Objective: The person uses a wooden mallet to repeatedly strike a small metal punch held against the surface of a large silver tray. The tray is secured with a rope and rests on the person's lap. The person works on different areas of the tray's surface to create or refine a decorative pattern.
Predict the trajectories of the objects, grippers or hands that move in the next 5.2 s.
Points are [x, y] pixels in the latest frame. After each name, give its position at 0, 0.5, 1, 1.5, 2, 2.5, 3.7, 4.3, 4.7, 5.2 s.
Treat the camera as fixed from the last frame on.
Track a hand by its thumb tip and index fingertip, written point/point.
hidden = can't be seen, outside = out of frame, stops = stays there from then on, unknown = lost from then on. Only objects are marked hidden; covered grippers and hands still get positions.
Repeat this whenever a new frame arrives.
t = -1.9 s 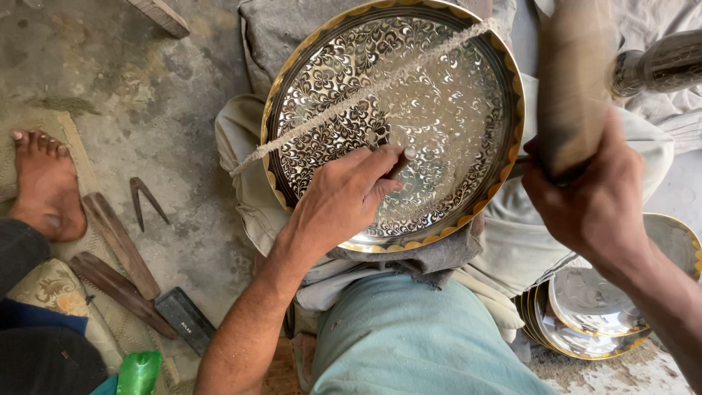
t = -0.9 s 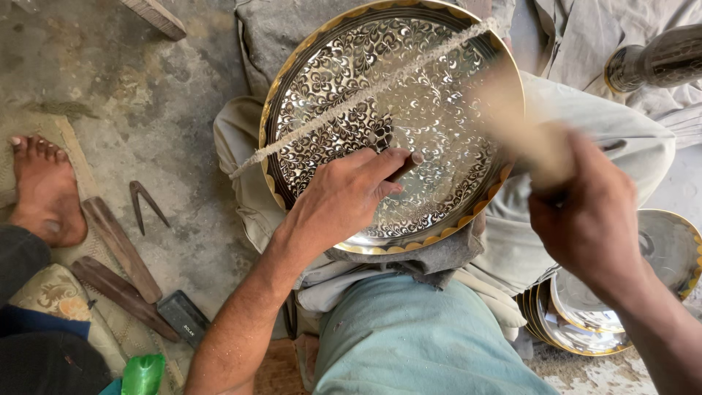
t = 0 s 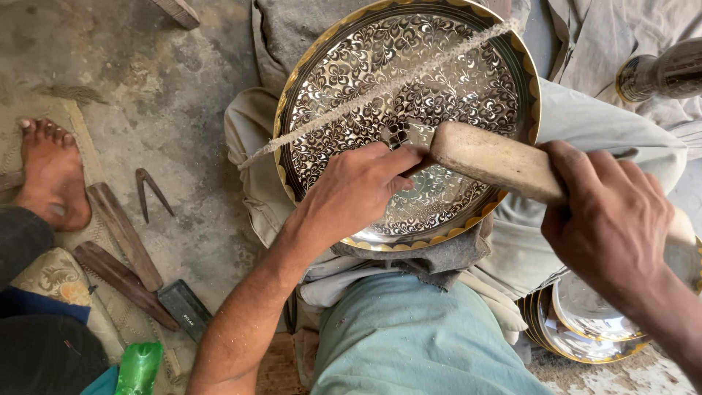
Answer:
wooden mallet: [535, 173] [569, 128] [591, 136] [610, 128] [534, 179] [589, 181] [582, 212] [526, 210] [514, 211] [552, 221]
small metal punch: [415, 167] [400, 158] [413, 159] [414, 162] [412, 168] [422, 163] [414, 160] [417, 165] [419, 168] [421, 170]
left hand: [409, 177]/[421, 157] [406, 182]/[403, 151] [411, 181]/[418, 148] [407, 179]/[419, 152] [410, 180]/[427, 156] [410, 179]/[428, 150] [401, 170]/[425, 144] [399, 176]/[420, 155] stops
right hand: [564, 193]/[556, 146] [556, 168]/[572, 120] [552, 184]/[584, 147] [543, 176]/[576, 144] [551, 189]/[557, 155] [541, 219]/[584, 189] [537, 259]/[567, 230] [510, 257]/[560, 208] [511, 254]/[547, 207] [508, 250]/[569, 214]

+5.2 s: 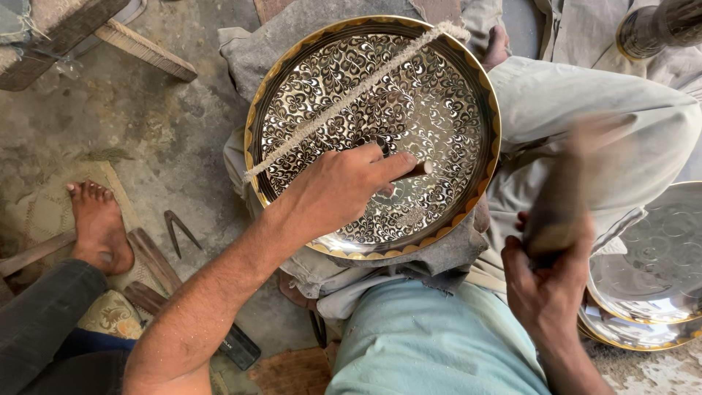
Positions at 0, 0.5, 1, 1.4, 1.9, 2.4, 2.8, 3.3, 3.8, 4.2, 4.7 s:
wooden mallet: [559, 203] [527, 198] [549, 188] [613, 192] [556, 179] [581, 189] [554, 201] [594, 203] [513, 209] [595, 174] [637, 177]
small metal punch: [410, 172] [412, 172] [420, 167] [404, 152] [417, 163] [418, 166] [419, 168] [422, 171] [429, 171] [422, 157] [371, 164]
left hand: [388, 178]/[411, 160] [384, 173]/[413, 160] [392, 172]/[420, 156] [399, 169]/[404, 141] [401, 170]/[421, 148] [400, 180]/[417, 153] [395, 177]/[417, 157] [392, 174]/[418, 161] [400, 174]/[421, 160] [402, 172]/[423, 147] [387, 185]/[382, 154]
right hand: [518, 240]/[576, 193] [516, 254]/[552, 201] [530, 240]/[573, 185] [555, 209]/[573, 175] [538, 228]/[574, 179] [522, 229]/[562, 195] [524, 235]/[558, 200] [515, 241]/[560, 205] [522, 255]/[536, 200] [541, 239]/[581, 206] [586, 219]/[625, 189]

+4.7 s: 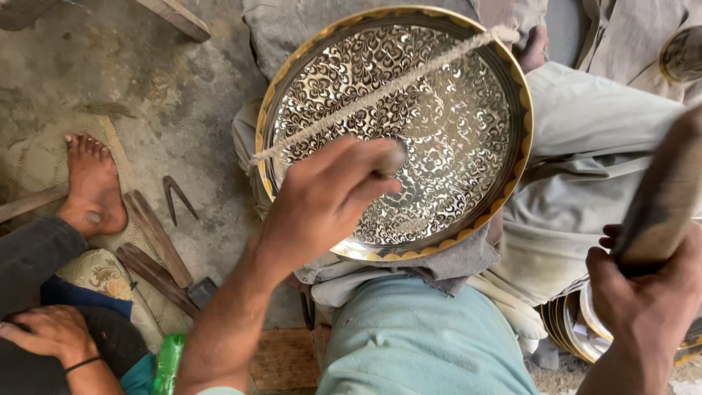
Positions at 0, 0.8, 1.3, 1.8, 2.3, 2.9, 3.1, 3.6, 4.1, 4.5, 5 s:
wooden mallet: [658, 208] [642, 167] [469, 110] [518, 103] [473, 117] [467, 118] [475, 133] [468, 129] [460, 141] [540, 118] [586, 40]
small metal punch: [389, 162] [348, 173] [371, 157] [369, 159] [390, 170] [391, 174] hidden hidden hidden [386, 164] [404, 164]
left hand: [402, 185]/[402, 154] [369, 176]/[354, 176] [385, 168]/[373, 150] [393, 166]/[378, 154] [412, 168]/[398, 172] [409, 174]/[396, 177] [407, 177]/[397, 179] [409, 175]/[398, 173] [412, 174]/[395, 178] [409, 163]/[398, 162] [425, 172]/[409, 161]
right hand: [597, 243]/[642, 219] [591, 194]/[626, 181] [522, 129]/[499, 72] [582, 126]/[554, 59] [559, 115]/[498, 52] [535, 122]/[466, 64] [540, 112]/[480, 86] [541, 152]/[493, 79] [533, 141]/[470, 73] [629, 110]/[571, 80] [549, 127]/outside

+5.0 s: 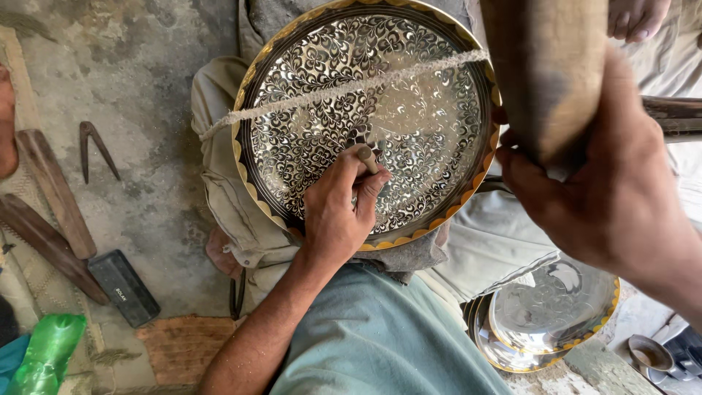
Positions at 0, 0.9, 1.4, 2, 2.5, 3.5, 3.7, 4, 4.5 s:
wooden mallet: [552, 82] [499, 104] [487, 123] [500, 143] [531, 149] [510, 145] [502, 153] [561, 122] [495, 178]
small metal punch: [370, 161] [371, 163] [371, 164] [377, 169] [377, 168] [383, 169] [384, 170] [386, 171] [379, 178]
left hand: [387, 172]/[374, 159] [388, 173]/[377, 159] [386, 174]/[377, 158] [387, 179]/[380, 168] [385, 183]/[382, 163] [387, 186]/[386, 159] stops
right hand: [508, 149]/[529, 31] [534, 148]/[508, 72] [535, 148]/[512, 86] [547, 177]/[525, 110] [554, 180]/[556, 121] [530, 171]/[535, 123] [531, 175]/[536, 124] [527, 167]/[565, 121] [530, 202]/[523, 152]

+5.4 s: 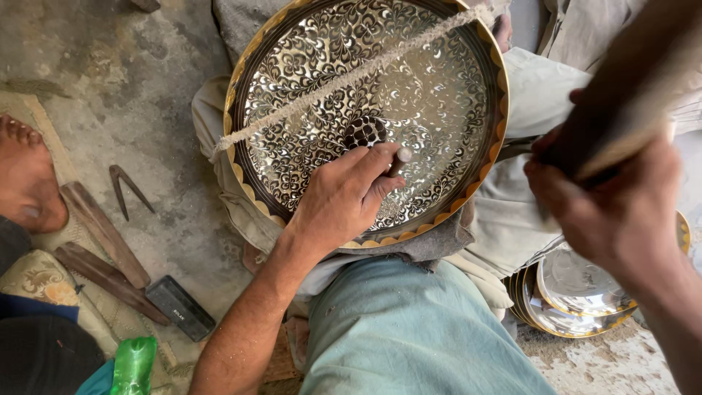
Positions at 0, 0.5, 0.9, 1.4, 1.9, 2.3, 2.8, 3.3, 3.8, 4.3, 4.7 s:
wooden mallet: [625, 99] [528, 139] [602, 102] [515, 159] [531, 159] [543, 181] [522, 209] [528, 174] [538, 190] [550, 165] [601, 174]
small metal punch: [398, 162] [401, 162] [403, 162] [402, 169] [403, 167] [417, 173] [391, 167] [257, 225] [302, 191] [396, 159] [407, 170]
left hand: [400, 183]/[399, 151] [402, 181]/[404, 153] [402, 181]/[406, 150] [403, 184]/[407, 155] [397, 187]/[405, 155] [393, 177]/[417, 164] [392, 181]/[405, 161] [287, 232]/[270, 218] [326, 202]/[311, 185] [399, 182]/[405, 153] [402, 188]/[409, 159]
right hand: [533, 159]/[572, 107] [554, 159]/[543, 120] [533, 156]/[558, 124] [557, 168]/[545, 136] [540, 180]/[547, 135] [541, 196]/[559, 161] [507, 230]/[523, 204] [501, 185]/[532, 169] [502, 200]/[529, 182] [512, 226]/[559, 179] [523, 226]/[565, 174]

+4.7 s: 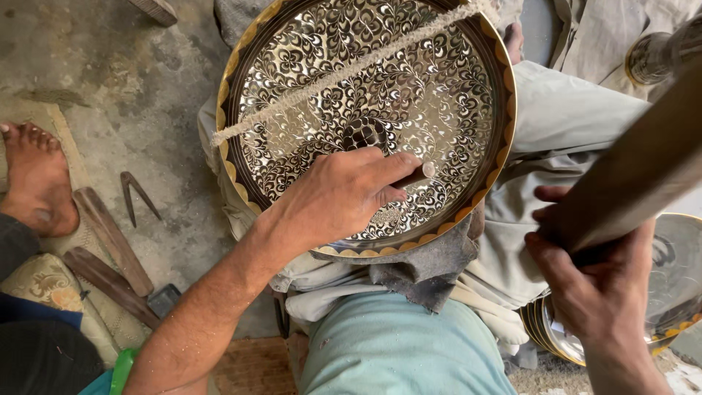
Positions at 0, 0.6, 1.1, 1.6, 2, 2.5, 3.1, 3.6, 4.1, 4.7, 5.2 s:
wooden mallet: [625, 181] [547, 199] [612, 208] [574, 219] [572, 224] [628, 173] [410, 85] [365, 196] [474, 128] [389, 151] [414, 145]
small metal punch: [414, 177] [419, 177] [426, 179] [427, 183] [426, 184] [307, 188] [341, 187] [341, 189] [341, 191] hidden hidden
left hand: [408, 196]/[415, 166] [411, 195]/[427, 170] [413, 196]/[429, 170] [410, 199]/[428, 174] [409, 201]/[425, 179] [350, 194]/[334, 184] [367, 182]/[352, 184] [380, 198]/[372, 198] [369, 185]/[346, 179] [376, 189]/[360, 200] [375, 203]/[373, 215]
right hand: [539, 238]/[585, 182] [560, 239]/[599, 186] [536, 241]/[599, 196] [530, 255]/[566, 201] [543, 270]/[567, 214] [572, 235]/[617, 196] [508, 103]/[456, 1] [462, 138]/[368, 70] [564, 114]/[483, 68] [476, 115]/[383, 69] [511, 126]/[386, 85]

